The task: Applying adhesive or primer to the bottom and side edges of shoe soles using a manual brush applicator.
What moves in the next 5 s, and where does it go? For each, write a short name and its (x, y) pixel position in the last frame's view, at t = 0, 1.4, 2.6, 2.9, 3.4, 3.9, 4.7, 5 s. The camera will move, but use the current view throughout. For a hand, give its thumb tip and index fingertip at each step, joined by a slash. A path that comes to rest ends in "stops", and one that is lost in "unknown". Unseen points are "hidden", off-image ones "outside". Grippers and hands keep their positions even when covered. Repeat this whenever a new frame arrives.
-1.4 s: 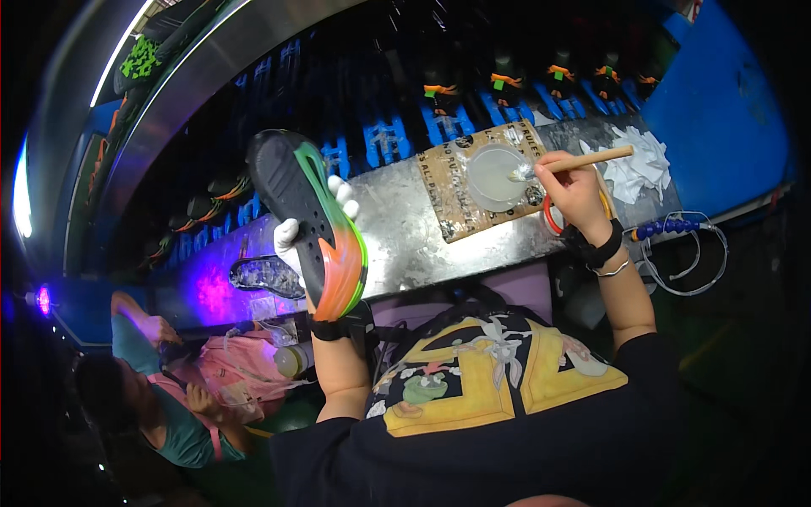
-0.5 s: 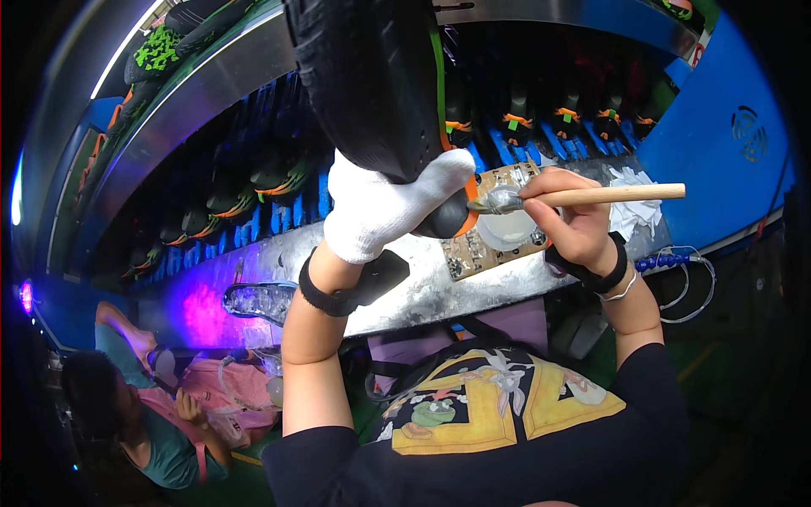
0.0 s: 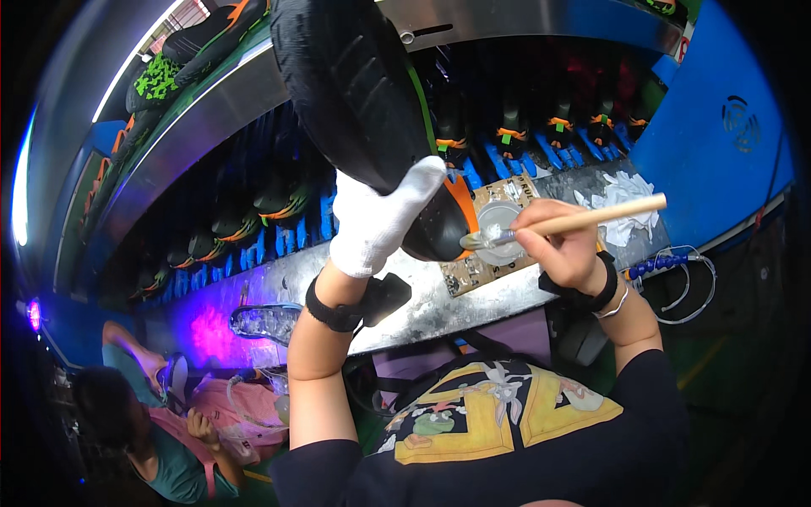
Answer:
wooden-handled glue brush: (564, 223) (618, 180) (641, 251) (626, 236) (616, 235) (602, 227) (553, 219) (562, 235)
black, orange and green shoe sole: (378, 120) (500, 191) hidden hidden hidden hidden hidden hidden
black, orange and green shoe sole: hidden hidden (223, 34) (207, 57) (198, 51) (297, 271) (291, 285) (309, 304)
left hand: (441, 163)/(404, 137) (516, 184)/(512, 170) (202, 80)/(186, 83) (134, 132)/(125, 135) (167, 87)/(197, 104) (302, 249)/(332, 242) (306, 297)/(336, 287) (311, 314)/(331, 287)
right hand: (522, 238)/(518, 233) (577, 163)/(580, 153) (622, 248)/(621, 240) (605, 232)/(604, 225) (595, 234)/(594, 224) (577, 226)/(574, 218) (523, 229)/(522, 226) (530, 242)/(529, 240)

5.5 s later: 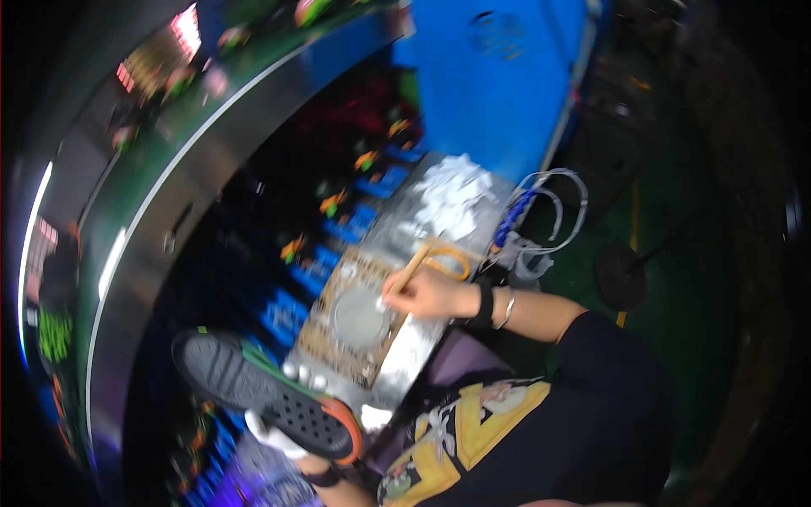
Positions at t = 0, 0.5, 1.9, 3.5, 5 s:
wooden-handled glue brush: (405, 275) (418, 250) (385, 268) (558, 223) (476, 239)
black, orange and green shoe sole: (269, 395) (202, 301) (292, 291) (279, 13) hidden
left hand: (249, 412)/(276, 359) (246, 340)/(230, 325) (262, 306)/(269, 281) (156, 83)/(153, 81) (68, 249)/(84, 241)
right hand: (388, 300)/(390, 301) (379, 284)/(373, 280) (362, 300)/(359, 298) (538, 223)/(532, 214) (446, 260)/(440, 252)

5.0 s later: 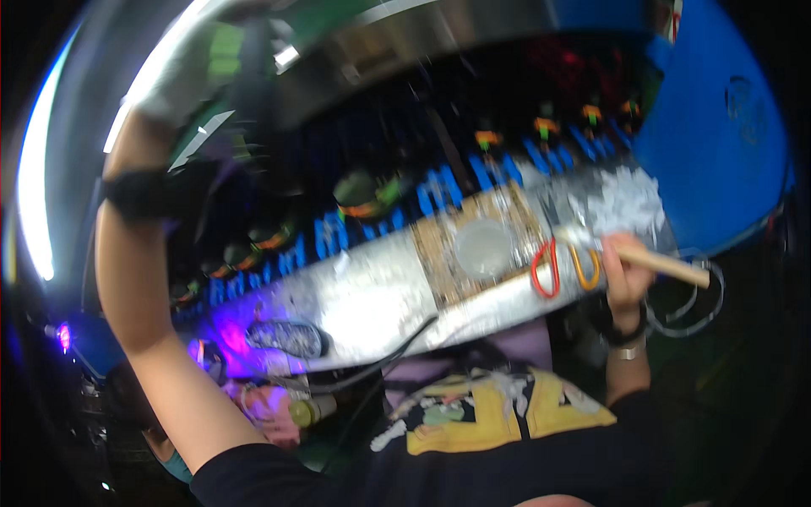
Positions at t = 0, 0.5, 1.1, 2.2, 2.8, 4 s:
wooden-handled glue brush: (636, 256) (541, 223) (548, 223) (517, 220) (506, 213) (513, 207)
black, orange and green shoe sole: (247, 82) (354, 322) (374, 329) (430, 334) (414, 317) (402, 309)
left hand: (264, 19)/(283, 23) (342, 274)/(399, 284) (386, 294)/(433, 299) (401, 284)/(428, 279) (390, 275)/(412, 255) (381, 257)/(406, 232)
right hand: (604, 252)/(604, 242) (508, 235)/(510, 231) (512, 234)/(510, 228) (482, 231)/(478, 228) (461, 219)/(460, 216) (478, 214)/(477, 208)

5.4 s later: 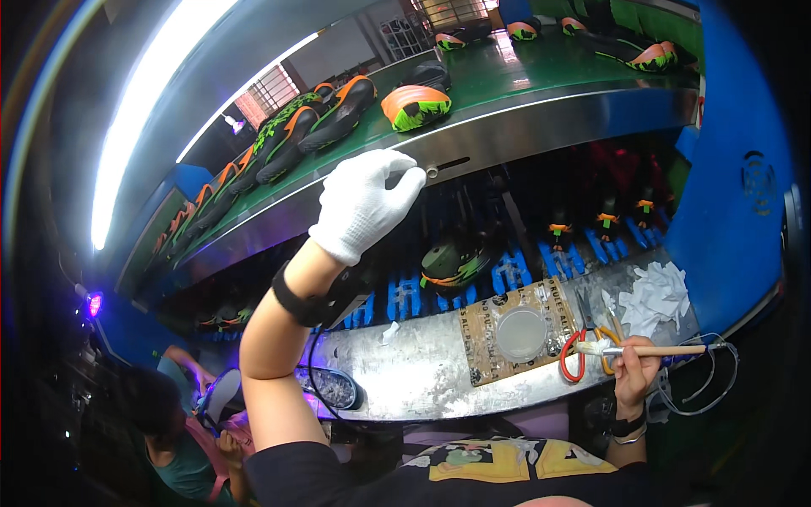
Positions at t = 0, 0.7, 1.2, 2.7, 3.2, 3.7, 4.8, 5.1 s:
wooden-handled glue brush: (640, 350) (642, 327) (637, 339) (572, 329) (537, 360) (525, 360) (553, 326) (573, 293)
black, orange and green shoe sole: (417, 99) (395, 61) (403, 65) hidden hidden hidden hidden hidden
black, orange and green shoe sole: hidden hidden (354, 128) (339, 338) (399, 295) (421, 295) (457, 315) (475, 319)
left hand: (414, 173)/(406, 167) (379, 112)/(358, 106) (298, 168)/(291, 159) (329, 354)/(359, 319) (407, 329)/(404, 289) (435, 328)/(417, 280) (450, 310)/(461, 289) (473, 320)/(481, 295)
right hand: (629, 348)/(626, 344) (631, 324)/(627, 324) (623, 338)/(620, 334) (543, 338)/(544, 336) (505, 364)/(502, 356) (494, 375)/(492, 369) (512, 325)/(514, 325) (531, 288)/(533, 286)

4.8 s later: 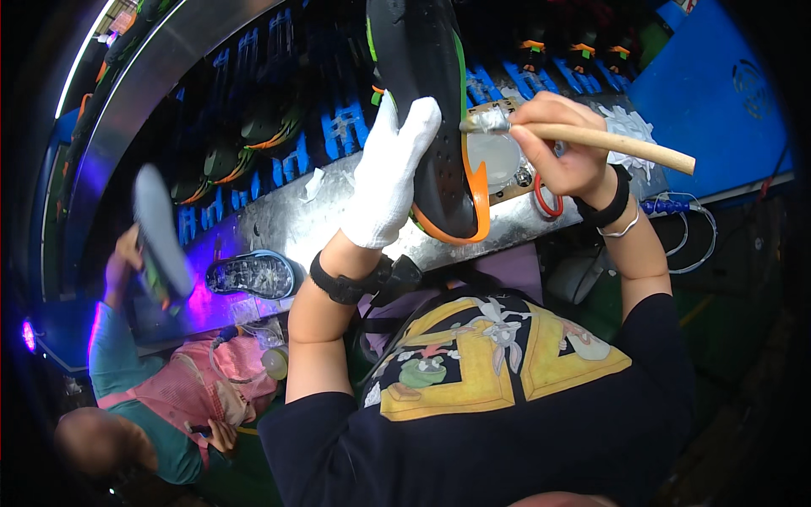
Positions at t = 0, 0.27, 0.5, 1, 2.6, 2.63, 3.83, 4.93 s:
wooden-handled glue brush: (578, 134) (598, 98) (647, 107) (685, 270) (633, 196) (634, 197) (595, 158) (533, 137)
black, orange and green shoe sole: (428, 120) (457, 124) (476, 112) hidden hidden hidden hidden hidden
black, orange and green shoe sole: hidden hidden hidden hidden (138, 22) (135, 25) (134, 184) (338, 57)
left hand: (430, 106)/(431, 85) (471, 117)/(463, 92) (479, 113)/(490, 108) unknown
right hand: (517, 130)/(521, 130) (539, 83)/(543, 81) (610, 92)/(612, 80) (673, 252)/(672, 246) (608, 191)/(607, 181) (607, 192)/(606, 182) (553, 159)/(551, 152) (475, 152)/(473, 140)

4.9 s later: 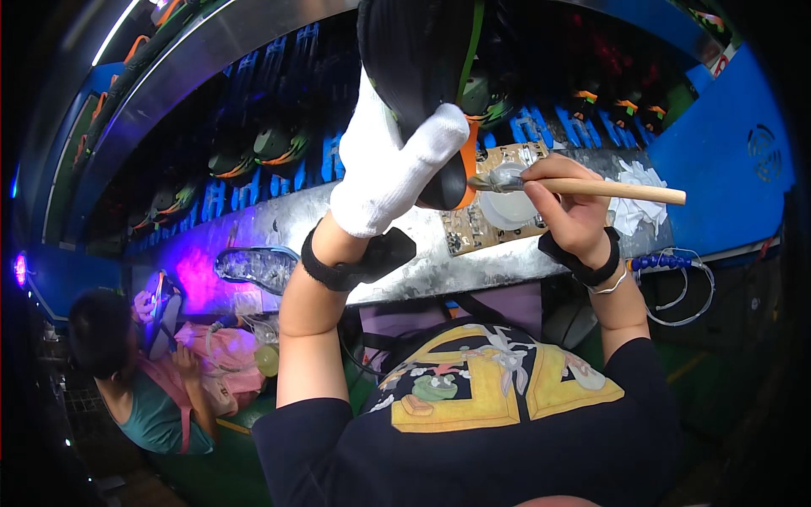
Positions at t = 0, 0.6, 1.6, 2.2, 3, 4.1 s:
wooden-handled glue brush: (577, 186) (575, 197) (620, 147) (684, 297) (677, 225) (681, 275)
black, orange and green shoe sole: (424, 82) (439, 119) (481, 157) outside stops
left hand: (460, 117)/(412, 38) (431, 84)/(431, 59) (507, 111)/(522, 113) unknown
right hand: (530, 190)/(530, 181) (532, 199)/(531, 192) (574, 122)/(578, 117) (673, 278)/(677, 269) (664, 214)/(665, 203) (666, 260)/(669, 248)

